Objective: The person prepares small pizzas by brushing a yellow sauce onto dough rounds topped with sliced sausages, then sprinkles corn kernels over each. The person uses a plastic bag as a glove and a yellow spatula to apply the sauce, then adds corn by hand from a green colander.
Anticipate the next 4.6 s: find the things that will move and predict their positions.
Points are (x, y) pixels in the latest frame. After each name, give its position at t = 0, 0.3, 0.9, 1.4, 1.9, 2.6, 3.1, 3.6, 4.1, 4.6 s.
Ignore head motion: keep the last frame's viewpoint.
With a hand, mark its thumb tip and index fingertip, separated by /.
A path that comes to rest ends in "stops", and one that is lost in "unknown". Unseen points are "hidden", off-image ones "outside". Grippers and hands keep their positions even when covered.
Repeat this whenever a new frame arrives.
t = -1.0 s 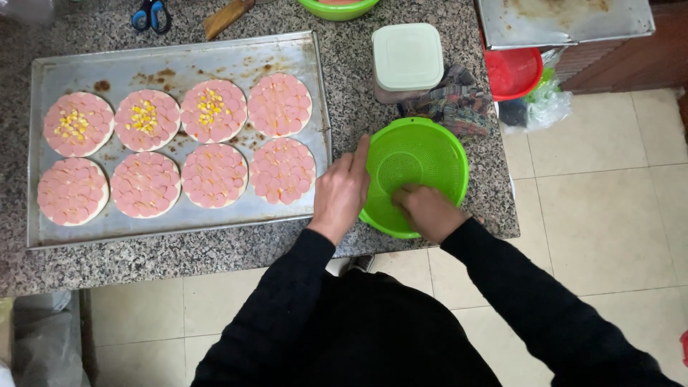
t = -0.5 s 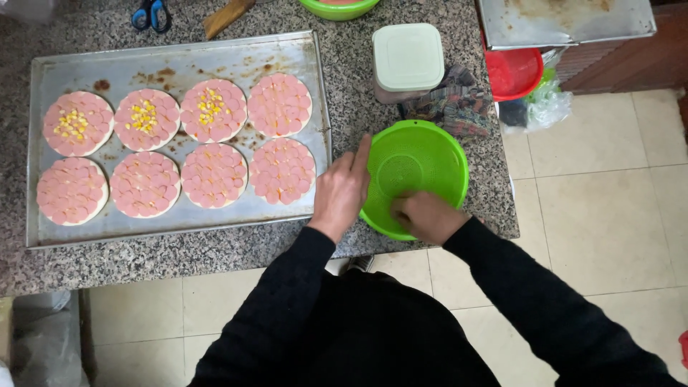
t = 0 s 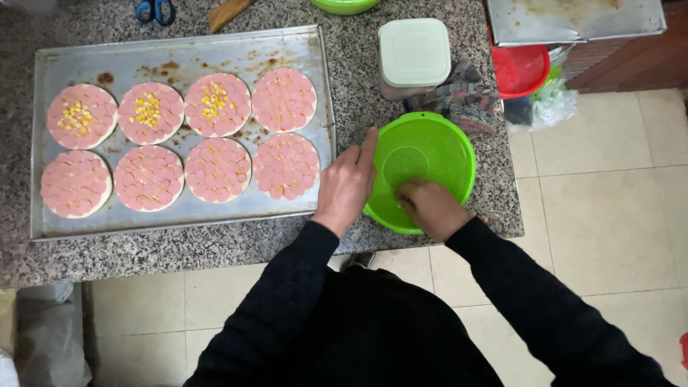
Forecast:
left hand: (360, 158)/(372, 128) (358, 159)/(369, 128) (354, 160)/(365, 130) (350, 162)/(358, 134) (365, 155)/(371, 135) (381, 182)/(377, 158) (286, 125)/(283, 117) (276, 94)/(283, 92) (275, 81)/(285, 76) (271, 95)/(279, 92)
right hand: (401, 203)/(397, 202) (403, 210)/(401, 210) (395, 240)/(401, 224) (392, 214)/(407, 220) (475, 153)/(481, 178) (389, 136)/(361, 158) (301, 104)/(285, 117) (289, 101)/(288, 98) (298, 83)/(293, 82) (291, 80)/(281, 77)

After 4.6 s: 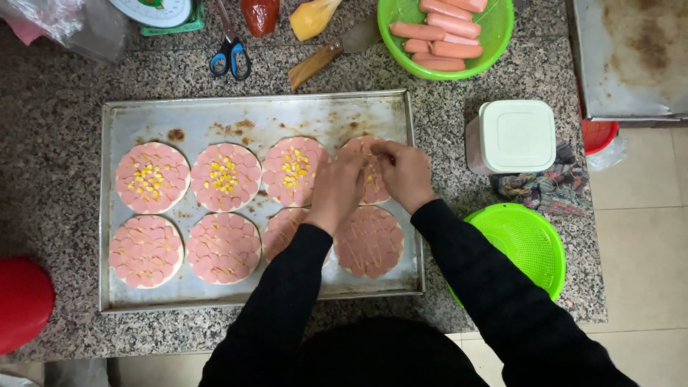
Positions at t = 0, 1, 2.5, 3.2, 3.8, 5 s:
empty green plastic colander: (510, 252) (510, 252) (610, 262) (680, 325) outside (601, 126)
left hand: (362, 170)/(367, 165) (377, 189)/(376, 193) (528, 310)/(513, 271) outside/(518, 382) (651, 296)/(638, 272) (624, 213)/(600, 187)
right hand: (382, 155)/(371, 150) (470, 165)/(467, 155) (644, 300)/(612, 282) (674, 366)/(632, 337) outside/(667, 287) (605, 166)/(589, 169)

